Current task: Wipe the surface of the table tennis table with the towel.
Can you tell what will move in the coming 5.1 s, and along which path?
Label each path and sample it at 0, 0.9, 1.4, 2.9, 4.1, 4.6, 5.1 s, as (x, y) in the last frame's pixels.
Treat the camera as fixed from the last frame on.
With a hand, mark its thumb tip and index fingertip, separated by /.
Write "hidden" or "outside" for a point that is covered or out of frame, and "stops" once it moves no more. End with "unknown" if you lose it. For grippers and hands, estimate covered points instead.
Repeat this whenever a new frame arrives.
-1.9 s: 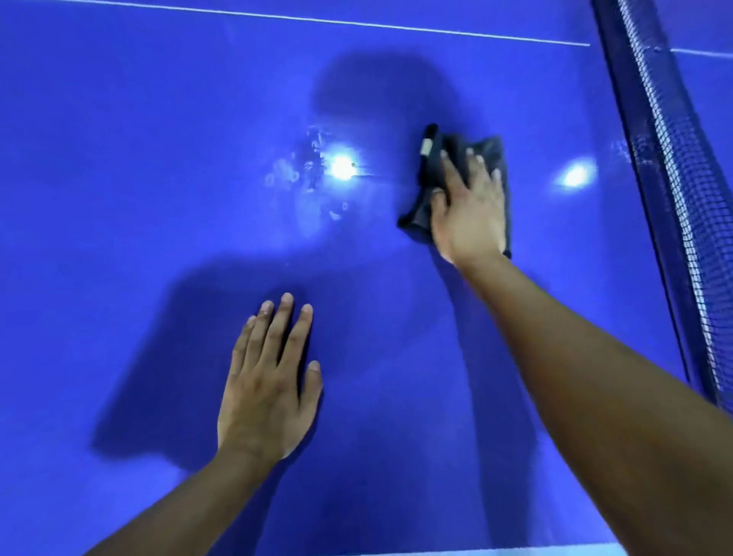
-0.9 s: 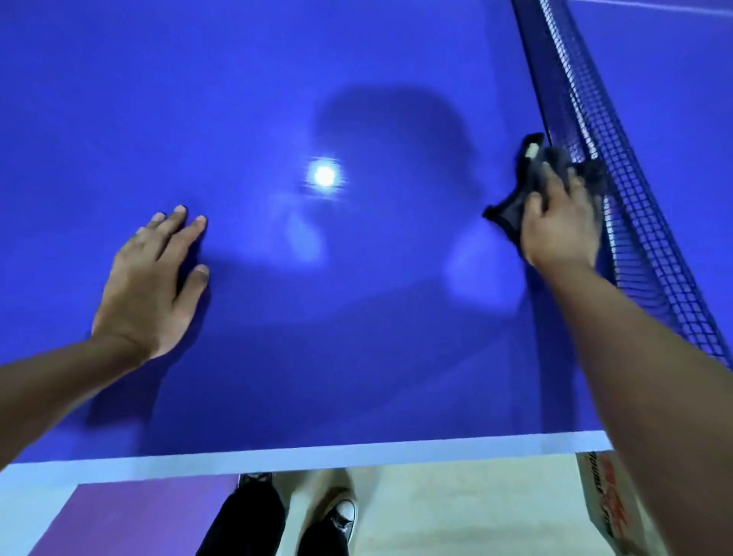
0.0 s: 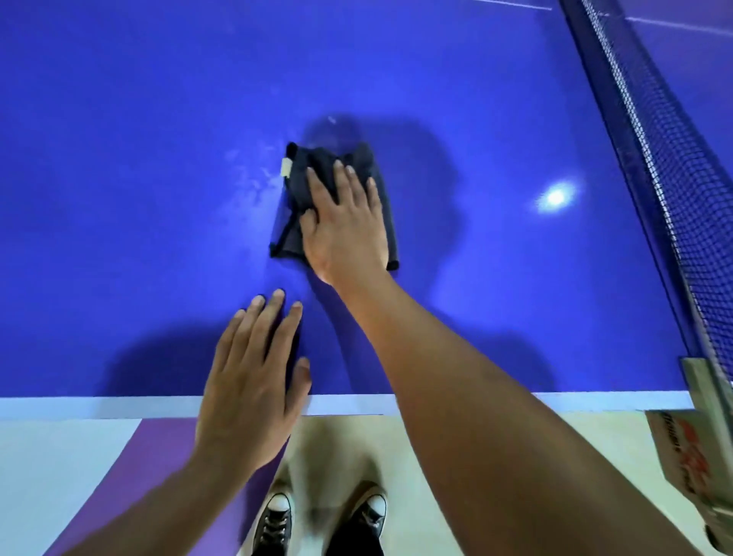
dark gray folded towel: (336, 206) (631, 253) (406, 276) (277, 354) (300, 48) outside (241, 34)
left hand: (297, 356)/(289, 308) (301, 357)/(286, 307) (294, 354)/(286, 305) (186, 361)/(192, 315) (160, 87)/(161, 65) (167, 92)/(164, 61) (160, 84)/(159, 63)
right hand: (313, 211)/(319, 168) (618, 251)/(635, 221) (382, 279)/(399, 234) (243, 359)/(257, 303) (281, 42)/(289, 15) outside (226, 38)/(217, 15)

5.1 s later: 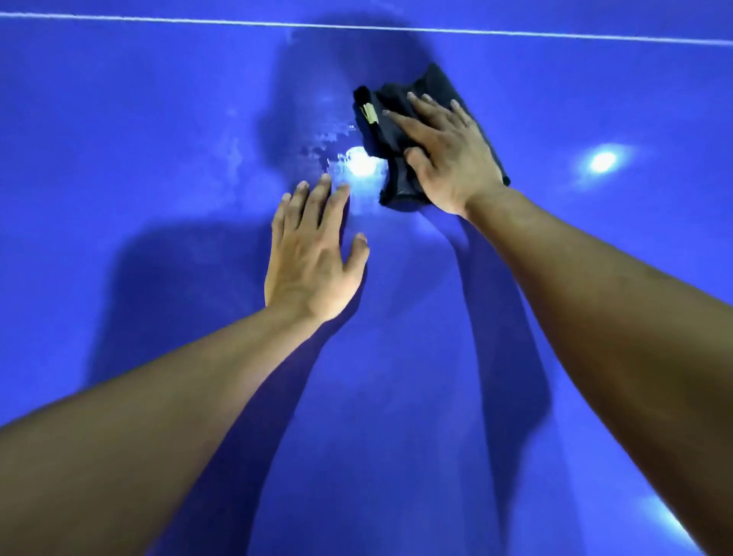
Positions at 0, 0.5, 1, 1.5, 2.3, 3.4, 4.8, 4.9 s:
dark gray folded towel: (428, 140) (422, 353) outside (342, 524) (369, 126) (261, 245) (197, 520) (195, 473)
left hand: (356, 236)/(338, 193) (297, 403)/(294, 352) outside/(225, 554) (205, 532)/(207, 477) (164, 201)/(155, 158) (158, 209)/(148, 167) outside/(62, 539) outside/(65, 537)
right hand: (414, 149)/(394, 113) (406, 367)/(381, 318) outside (307, 528)/(313, 461) (345, 123)/(350, 83) (237, 259)/(218, 219) (161, 536)/(150, 468) (158, 492)/(148, 426)

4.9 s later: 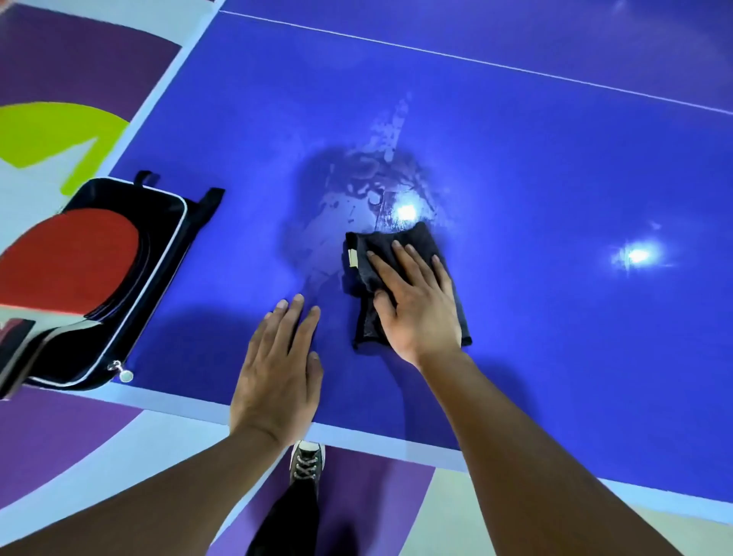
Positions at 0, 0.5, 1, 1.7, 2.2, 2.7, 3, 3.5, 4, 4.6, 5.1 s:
dark gray folded towel: (404, 287) (396, 237) (397, 306) (432, 147) (438, 93) (584, 108) (631, 123) (413, 97) (626, 156) (477, 149) (426, 158)
left hand: (308, 352)/(307, 312) (306, 349)/(307, 310) (310, 335)/(306, 312) (381, 168)/(380, 154) (399, 155)/(396, 136) (400, 154)/(398, 137) (401, 155)/(398, 135) (399, 155)/(397, 135) (401, 153)/(399, 134) (393, 167)/(388, 146) (359, 286)/(358, 247)
right hand: (383, 289)/(375, 253) (376, 237)/(374, 206) (376, 306)/(373, 267) (416, 145)/(415, 119) (425, 87)/(430, 66) (573, 105)/(587, 88) (618, 113)/(639, 103) (399, 95)/(402, 73) (615, 151)/(627, 138) (462, 147)/(478, 123) (415, 157)/(420, 130)

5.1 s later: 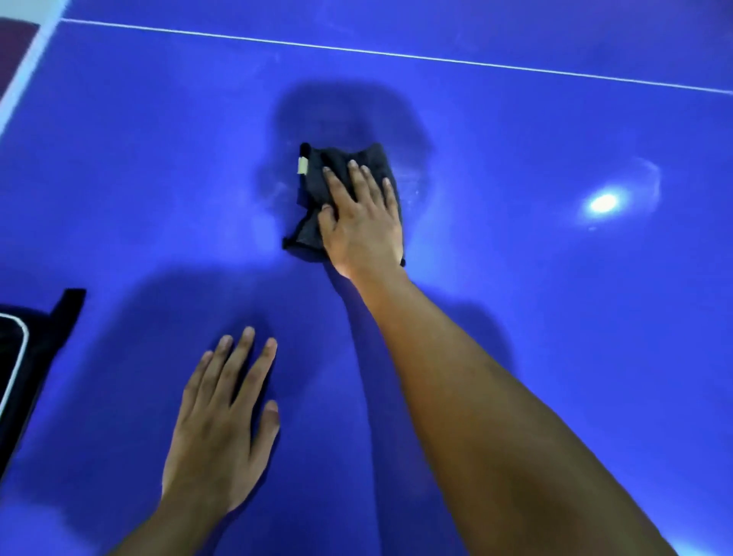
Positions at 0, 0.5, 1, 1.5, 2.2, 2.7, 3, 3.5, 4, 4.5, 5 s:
dark gray folded towel: (347, 204) (612, 257) (412, 260) (350, 302) (532, 378) (262, 436) (516, 504) (404, 510) (54, 516) (181, 422) (280, 361)
left hand: (272, 402)/(268, 344) (269, 403)/(265, 346) (267, 398)/(260, 344) (185, 529)/(179, 463) (174, 535)/(169, 467) (167, 535)/(168, 466) (170, 533)/(174, 465) outside/(155, 489) outside outside outside
right hand: (331, 208)/(335, 169) (597, 257)/(615, 227) (393, 263)/(413, 223) (329, 313)/(331, 267) (512, 377)/(541, 340) (236, 451)/(245, 394) (497, 510)/(522, 453) (375, 509)/(413, 460) (1, 530)/(37, 457) (148, 419)/(191, 373) (252, 353)/(292, 318)

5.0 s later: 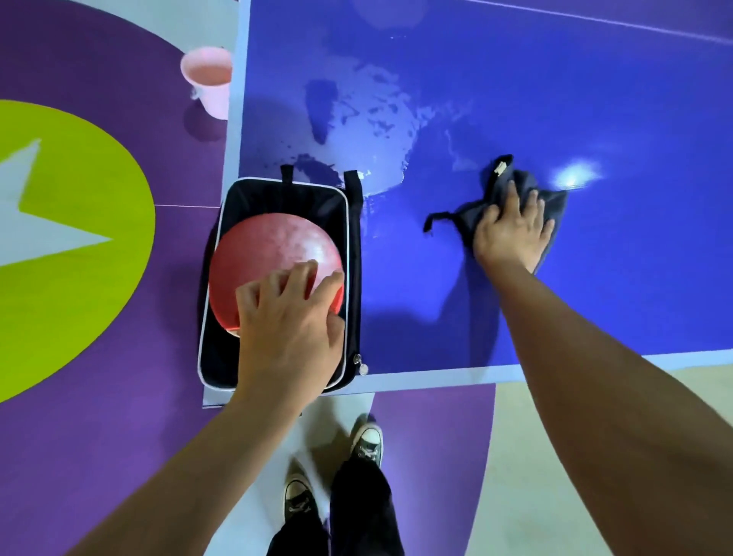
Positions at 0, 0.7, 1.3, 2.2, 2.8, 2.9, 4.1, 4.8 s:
dark gray folded towel: (511, 218) (481, 156) (246, 140) (435, 88) (292, 57) (347, 50) (344, 6) outside
left hand: (317, 317)/(328, 282) (282, 214)/(276, 189) (280, 229)/(281, 215) (277, 153)/(275, 136) (283, 113)/(281, 111) (289, 100)/(286, 89) (290, 95)/(282, 67) (291, 97)/(284, 68)
right hand: (495, 211)/(515, 187) (467, 153)/(481, 129) (243, 158)/(214, 131) (416, 88)/(432, 63) (282, 59)/(271, 34) (336, 51)/(331, 27) (334, 2)/outside outside

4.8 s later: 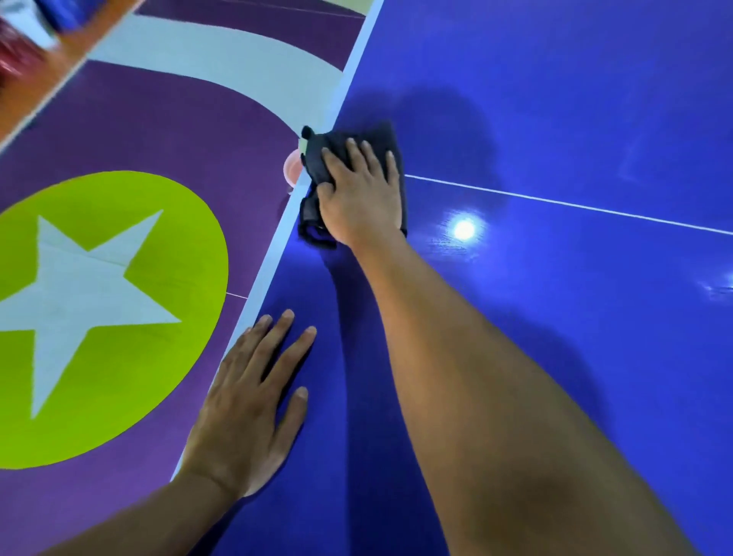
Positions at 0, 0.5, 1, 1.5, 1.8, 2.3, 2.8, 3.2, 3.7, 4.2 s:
dark gray folded towel: (353, 186) (682, 292) (558, 244) (347, 240) (619, 297) (579, 317) (265, 320) (289, 389) outside (695, 290)
left hand: (301, 387)/(307, 331) (302, 386)/(304, 330) (303, 385)/(305, 330) (299, 387)/(304, 332) (302, 385)/(305, 329) (295, 381)/(284, 323) (185, 477)/(206, 417) (188, 467)/(203, 418) (470, 469)/(461, 411) (487, 477)/(469, 407)
right hand: (329, 180)/(332, 149) (655, 296)/(677, 257) (536, 237)/(561, 200) (322, 243)/(329, 204) (594, 302)/(613, 259) (550, 318)/(591, 280) (233, 329)/(253, 276) (263, 408)/(273, 347) (709, 434)/outside (665, 288)/(703, 253)

